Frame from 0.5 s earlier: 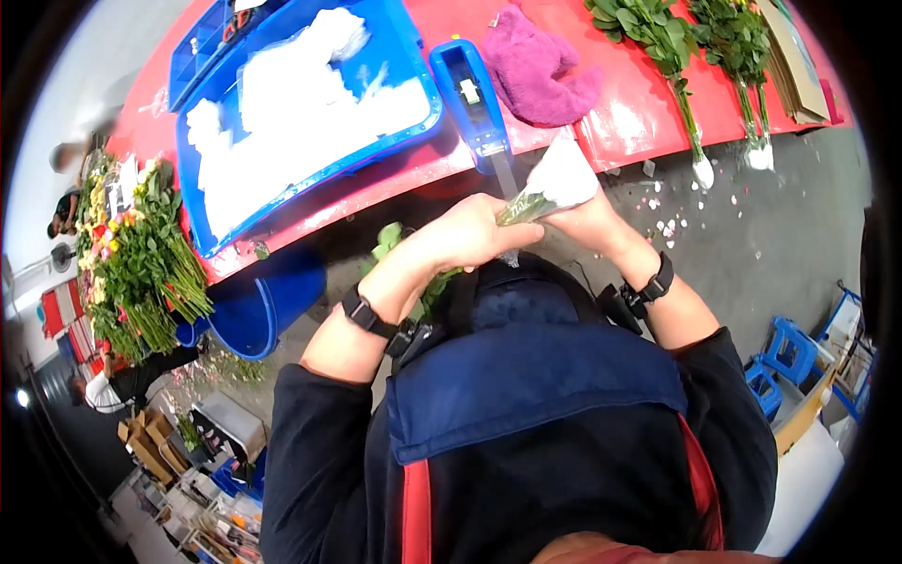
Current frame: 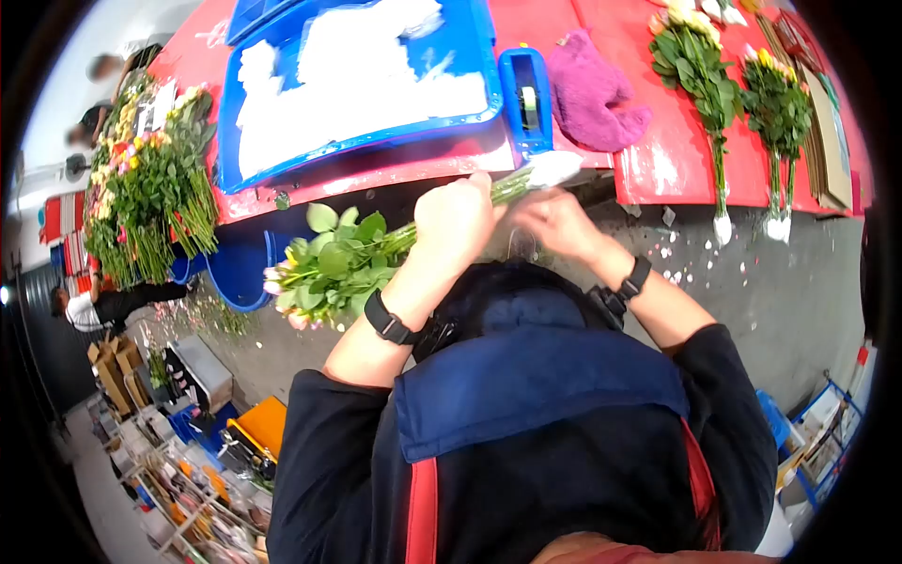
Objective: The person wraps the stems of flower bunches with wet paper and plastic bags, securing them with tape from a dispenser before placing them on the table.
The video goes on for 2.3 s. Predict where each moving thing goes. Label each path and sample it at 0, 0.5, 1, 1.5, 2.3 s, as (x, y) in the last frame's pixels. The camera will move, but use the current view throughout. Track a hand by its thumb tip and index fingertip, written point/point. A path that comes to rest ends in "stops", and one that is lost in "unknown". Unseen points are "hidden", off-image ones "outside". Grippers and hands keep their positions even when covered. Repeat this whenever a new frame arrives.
rose bunch with wrapped stems: (374, 252) (354, 278) (349, 265) outside (726, 88)
left hand: (499, 207)/(476, 199) (481, 253)/(465, 256) (464, 198)/(445, 195) (707, 180)/(723, 164) (205, 195)/(205, 196)
right hand: (525, 221)/(523, 220) (479, 181)/(456, 172) (484, 212)/(476, 216) (694, 180)/(701, 165) (736, 173)/(744, 179)

